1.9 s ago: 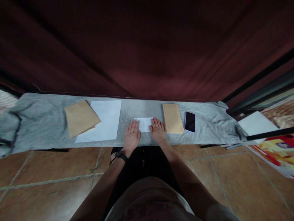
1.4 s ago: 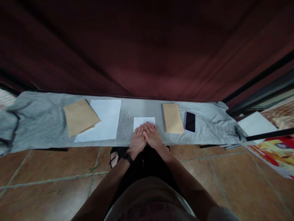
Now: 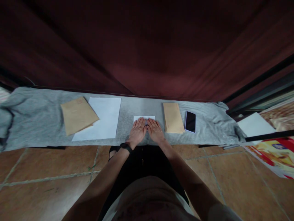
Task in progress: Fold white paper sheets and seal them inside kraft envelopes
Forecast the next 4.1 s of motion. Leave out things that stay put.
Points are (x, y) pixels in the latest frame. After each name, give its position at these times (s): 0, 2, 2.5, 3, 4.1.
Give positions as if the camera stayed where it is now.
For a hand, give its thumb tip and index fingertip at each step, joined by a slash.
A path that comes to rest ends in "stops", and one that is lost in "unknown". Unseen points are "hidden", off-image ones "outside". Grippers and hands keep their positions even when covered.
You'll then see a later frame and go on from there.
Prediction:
folded white paper: (144, 123) (148, 116) (145, 124) stops
left hand: (145, 128)/(145, 120) (138, 119)/(139, 117) (138, 129)/(133, 119) unknown
right hand: (148, 127)/(147, 121) (149, 121)/(146, 119) (148, 131)/(145, 133) (147, 133)/(147, 126) (149, 128)/(150, 120)

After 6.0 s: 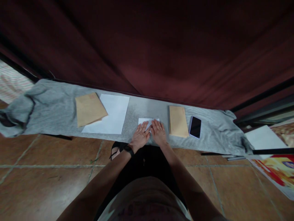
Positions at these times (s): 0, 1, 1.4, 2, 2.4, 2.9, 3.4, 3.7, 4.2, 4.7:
left hand: (149, 134)/(151, 126) (150, 136)/(151, 128) (150, 137)/(152, 129) (150, 137)/(152, 128) (156, 131)/(157, 125) (159, 131)/(160, 123) (155, 131)/(155, 123) (153, 132)/(153, 123) (147, 130)/(146, 121) (145, 129)/(142, 121)
right hand: (152, 129)/(153, 122) (151, 129)/(151, 123) (153, 127)/(153, 120) (156, 135)/(155, 128) (156, 139)/(155, 132) stops

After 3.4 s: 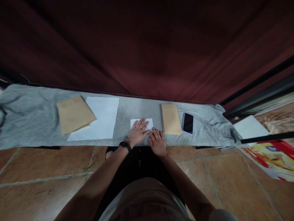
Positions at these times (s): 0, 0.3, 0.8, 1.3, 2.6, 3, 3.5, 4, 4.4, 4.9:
left hand: (149, 132)/(148, 123) (147, 132)/(146, 123) (140, 131)/(139, 122) (138, 131)/(134, 122) (145, 131)/(146, 123) (142, 133)/(141, 124) (139, 136)/(136, 126) (143, 142)/(144, 135) stops
right hand: (149, 139)/(149, 132) (149, 139)/(149, 131) (150, 139)/(149, 131) (149, 139)/(149, 131) (147, 128)/(147, 121) (146, 129)/(148, 121) (145, 130)/(148, 121) (143, 130)/(141, 124) (136, 127)/(133, 123) (140, 130)/(138, 124)

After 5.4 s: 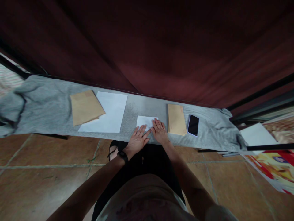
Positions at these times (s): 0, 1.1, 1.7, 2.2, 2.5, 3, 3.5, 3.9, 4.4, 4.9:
left hand: (148, 139)/(151, 130) (151, 134)/(152, 126) (157, 127)/(158, 121) (155, 128)/(154, 120) (153, 127)/(152, 119) (148, 126)/(145, 118) (147, 127)/(144, 118) (146, 127)/(143, 118) (142, 126)/(140, 117) (139, 125)/(137, 117)
right hand: (152, 129)/(153, 121) (154, 137)/(153, 129) (154, 137)/(154, 130) (154, 137)/(154, 129) (154, 137)/(153, 129) (154, 137)/(154, 129) (152, 128)/(152, 122) (153, 127)/(155, 120) stops

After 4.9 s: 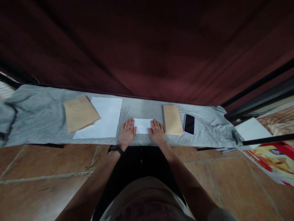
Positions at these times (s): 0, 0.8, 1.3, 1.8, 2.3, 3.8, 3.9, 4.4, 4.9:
left hand: (135, 128)/(133, 120) (143, 136)/(141, 126) (143, 136)/(143, 127) (149, 130)/(150, 123) (147, 129)/(147, 121) (135, 130)/(132, 122) (135, 131)/(132, 123) (93, 124)/(82, 120) (87, 125)/(87, 125)

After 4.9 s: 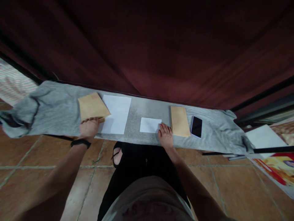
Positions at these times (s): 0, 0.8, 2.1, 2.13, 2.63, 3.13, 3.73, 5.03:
kraft envelope: (94, 107) (127, 119) (126, 118) (126, 117) (125, 118) (126, 118) (136, 123) (138, 127)
left hand: (98, 121)/(98, 121) (140, 132)/(144, 129) (140, 130)/(135, 120) (140, 130)/(135, 120) (141, 128)/(132, 118) (141, 131)/(138, 119) (144, 135)/(147, 122) (141, 139)/(142, 118)
right hand: (159, 131)/(159, 125) (159, 132)/(159, 125) (148, 124)/(146, 122) (147, 124)/(145, 122) (142, 122)/(141, 122) (141, 122)/(140, 120) unknown

